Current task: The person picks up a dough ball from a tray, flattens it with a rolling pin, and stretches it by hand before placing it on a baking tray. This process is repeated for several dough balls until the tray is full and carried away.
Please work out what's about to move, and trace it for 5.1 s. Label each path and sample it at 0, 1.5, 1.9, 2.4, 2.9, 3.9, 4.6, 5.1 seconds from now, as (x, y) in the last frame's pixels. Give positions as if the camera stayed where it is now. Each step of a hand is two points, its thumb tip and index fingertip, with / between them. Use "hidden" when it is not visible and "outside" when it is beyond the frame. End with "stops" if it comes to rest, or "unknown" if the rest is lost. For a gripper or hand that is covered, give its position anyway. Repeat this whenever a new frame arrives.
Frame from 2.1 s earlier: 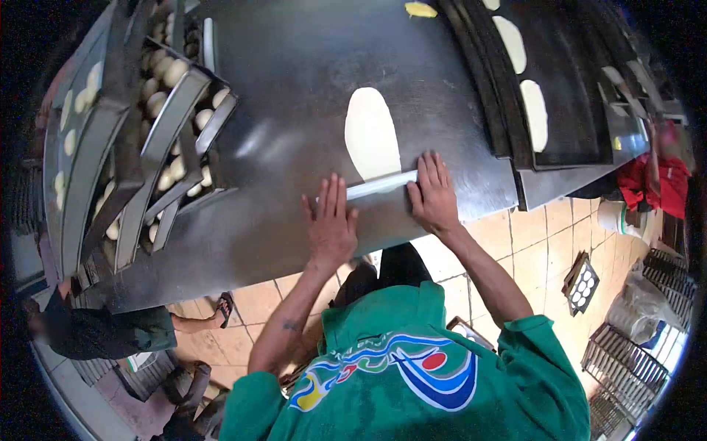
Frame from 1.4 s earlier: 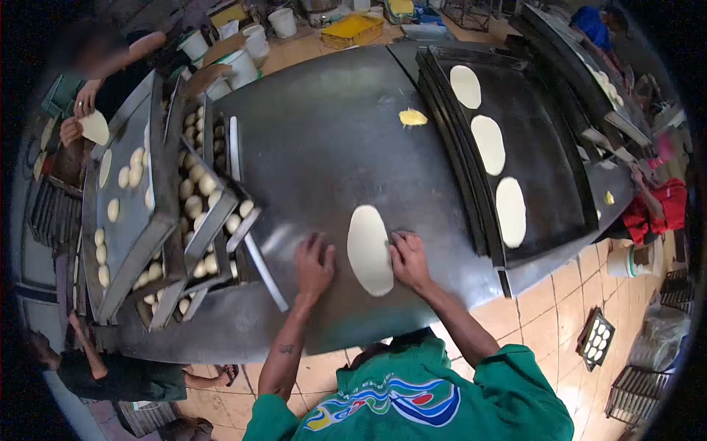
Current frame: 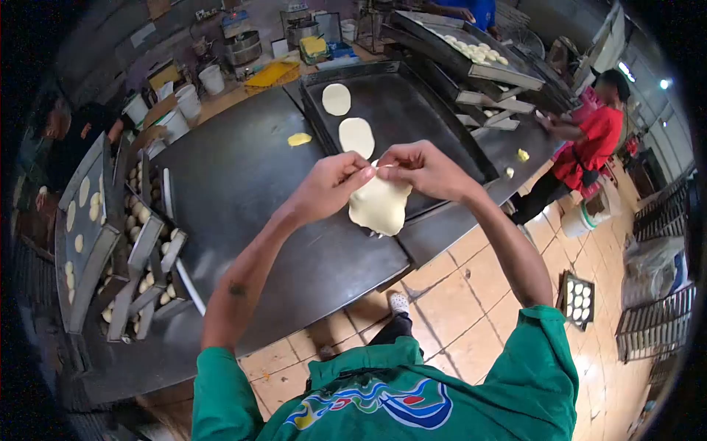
white rolling pin: (191, 287) (191, 287) (188, 295) (193, 298) (263, 277) (270, 266) (266, 259) (264, 240)
piece of pale dough: (379, 201) (423, 174) stops
piece of pale dough: hidden hidden (83, 231) (102, 227) (250, 197) (270, 249) stops
left hand: (370, 176)/(370, 177) (265, 250)/(254, 249) (202, 318)/(192, 320) (205, 324)/(196, 322) (251, 295)/(243, 285) (256, 285)/(248, 277) (246, 260)/(234, 245) (231, 231)/(224, 224)
right hand: (382, 174)/(381, 177) (395, 132)/(401, 128) (97, 190)/(91, 189) (100, 234)/(103, 220) (245, 206)/(244, 197) (295, 266)/(295, 248) (279, 232)/(288, 212) (278, 209)/(285, 194)

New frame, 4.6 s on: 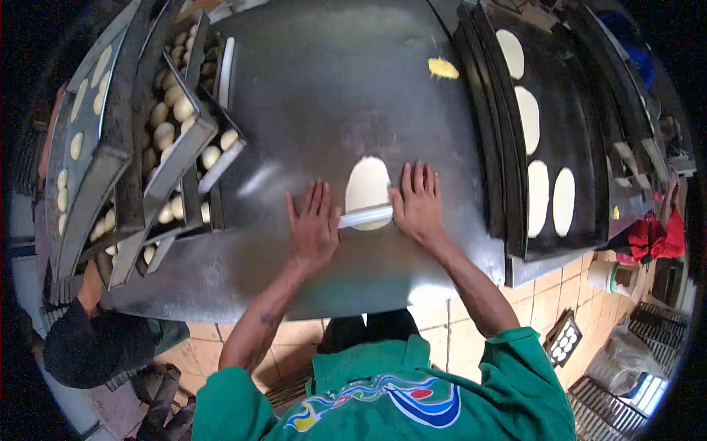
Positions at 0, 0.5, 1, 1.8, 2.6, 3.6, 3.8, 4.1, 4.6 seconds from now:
white rolling pin: (365, 216) (367, 185) (366, 235) (237, 214) stops
piece of pale dough: (368, 193) (368, 193) (368, 193) (368, 193) (380, 223) (612, 141) (594, 142) (546, 133) (556, 132)
left hand: (335, 210)/(324, 183) (323, 160)/(314, 144) (340, 240)/(331, 213) (327, 187)/(319, 168) (374, 195)/(371, 188) (622, 136)/(613, 128) (606, 124)/(597, 119) (558, 104)/(554, 101) (480, 152)/(467, 147)
right hand: (396, 189)/(414, 164) (407, 157)/(420, 140) (401, 216)/(417, 191) (395, 209)/(400, 186) (404, 193)/(399, 189) (623, 137)/(621, 137) (612, 128)/(610, 129) (565, 112)/(563, 108) (557, 94)/(560, 94)

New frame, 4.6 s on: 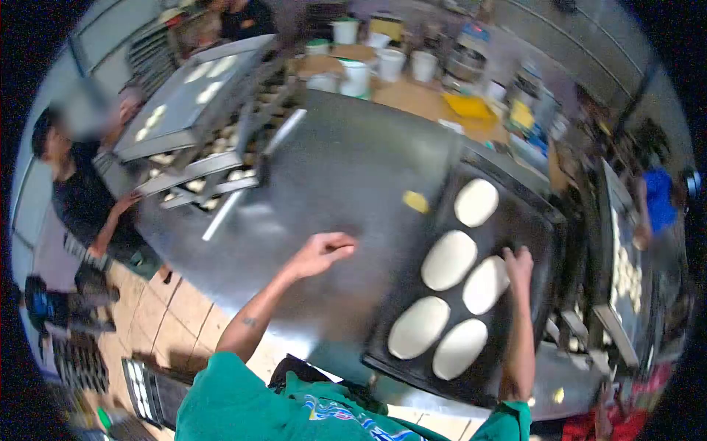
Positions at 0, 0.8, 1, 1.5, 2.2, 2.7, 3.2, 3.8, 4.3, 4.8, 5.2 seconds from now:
white rolling pin: (223, 214) (212, 229) (216, 229) (241, 275) (281, 286) (275, 261) (292, 252) (306, 233) (272, 286) (243, 220) (226, 210)
piece of pale dough: hidden (237, 90) (224, 89) (322, 198) (289, 261) stops
left hand: (350, 251)/(351, 247) (202, 253)/(198, 245) (205, 254)/(202, 245) (225, 273)/(229, 258) (277, 257)/(270, 246) (257, 252)/(260, 240) (278, 225)/(280, 208) (292, 194)/(294, 183) (249, 288)/(252, 265) (246, 244)/(249, 227) (299, 228)/(305, 218)
right hand: (506, 247)/(513, 249) (224, 95)/(232, 89) (210, 92)/(221, 84) (304, 194)/(312, 189) (289, 264)/(328, 240) (293, 264)/(307, 254) (322, 234)/(343, 228) (342, 218)/(360, 217) (290, 295)/(308, 283) (260, 295)/(269, 285) (311, 234)/(318, 224)

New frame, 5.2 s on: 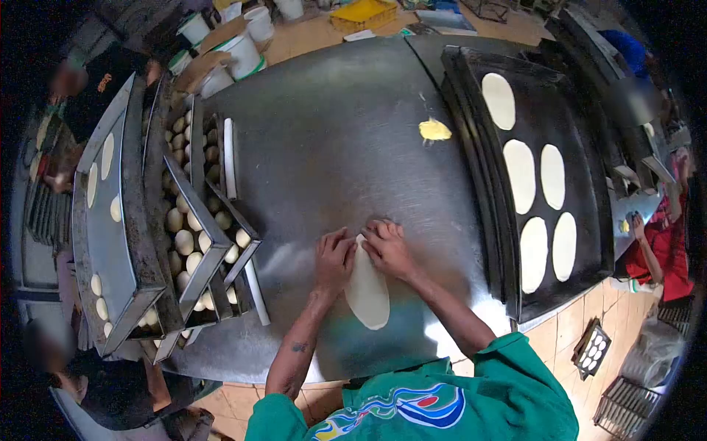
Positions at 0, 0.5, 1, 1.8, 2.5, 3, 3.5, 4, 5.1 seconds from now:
white rolling pin: (256, 289) (256, 289) (256, 289) (256, 289) (256, 289) (256, 289) (269, 313) (291, 318) (392, 310)
piece of pale dough: (367, 283) (368, 297) (488, 354) (588, 102) (530, 110) stops
piece of pale dough: hidden hidden hidden hidden hidden (114, 213) (114, 217) (86, 208) (383, 268)
left hand: (352, 248)/(349, 233) (359, 271)/(355, 266) (502, 332)/(496, 327) (581, 83)/(572, 81) (547, 93)/(541, 85) (279, 330)/(258, 335) (276, 350)/(264, 347) (284, 350)/(272, 345) (367, 313)/(355, 294)
right hand: (370, 244)/(368, 229) (373, 265)/(370, 263) (521, 343)/(516, 333) (588, 84)/(588, 88) (529, 83)/(526, 85) (455, 31)/(446, 11) (116, 225)/(107, 210) (94, 227)/(89, 206) (417, 314)/(423, 270)

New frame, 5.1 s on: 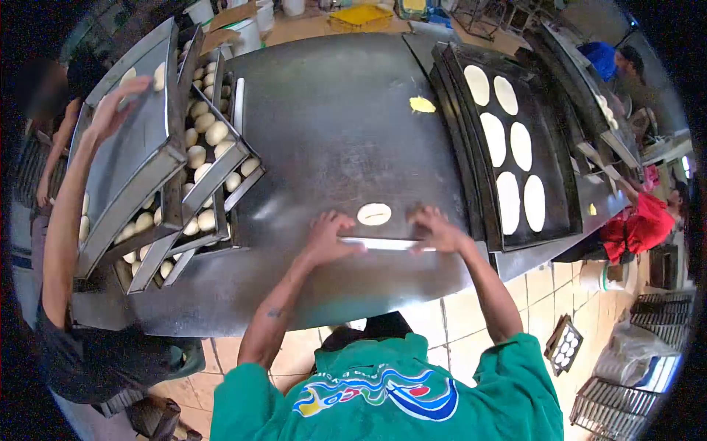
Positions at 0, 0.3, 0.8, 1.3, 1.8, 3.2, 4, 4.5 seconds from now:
white rolling pin: (384, 244) (368, 223) (370, 210) (371, 211) (371, 225) (275, 216) stops
piece of pale dough: (374, 214) (374, 214) (374, 214) (374, 214) (374, 214) (375, 215) (530, 257) (605, 196)
left hand: (362, 243)/(350, 227) (345, 222)/(338, 208) (346, 186)/(337, 167) (339, 193)/(332, 177) (350, 207)/(341, 185) (374, 174)/(372, 168) (541, 231)/(535, 228) (605, 190)/(599, 186)
right hand: (407, 249)/(412, 211) (395, 212)/(401, 197) (399, 177)/(416, 163) (407, 189)/(416, 174) (403, 203)/(420, 188) (382, 178)/(381, 171) (560, 237)/(553, 236) (608, 192)/(606, 192)

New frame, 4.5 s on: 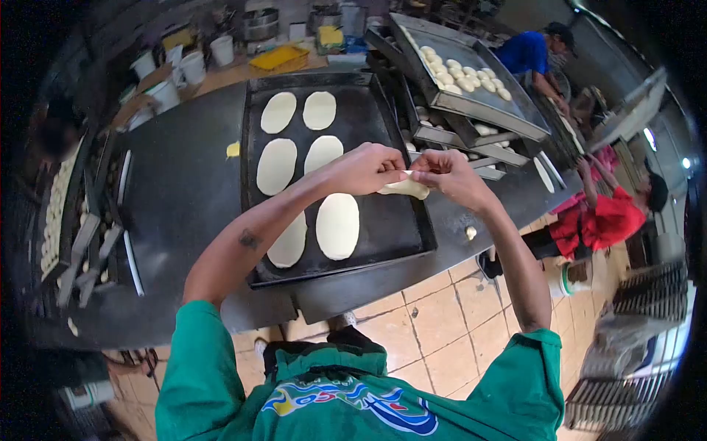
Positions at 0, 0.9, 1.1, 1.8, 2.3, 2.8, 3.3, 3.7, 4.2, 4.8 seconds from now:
white rolling pin: (133, 262) (133, 262) (133, 262) (130, 283) (142, 287) (175, 282) (179, 281) (170, 261) (179, 226) (171, 265)
piece of pale dough: (404, 186) (385, 220) stops
piece of pale dough: hidden hidden hidden (59, 245) (47, 242) (168, 242) (182, 255) stops
left hand: (404, 176)/(398, 175) (365, 182)/(366, 178) (209, 228)/(213, 222) (134, 316)/(130, 305) (144, 321)/(141, 311) (157, 289)/(154, 278) (168, 257)/(162, 247) (155, 274)/(155, 264) (156, 200)/(156, 190) (151, 272)/(150, 258)
right hand: (412, 178)/(413, 179) (393, 184)/(395, 183) (372, 172)/(384, 185) (56, 241)/(54, 238) (47, 248)/(45, 239) (163, 250)/(161, 220) (179, 255)/(193, 210) (184, 265)/(189, 251) (193, 190)/(210, 178) (189, 260)/(195, 243)

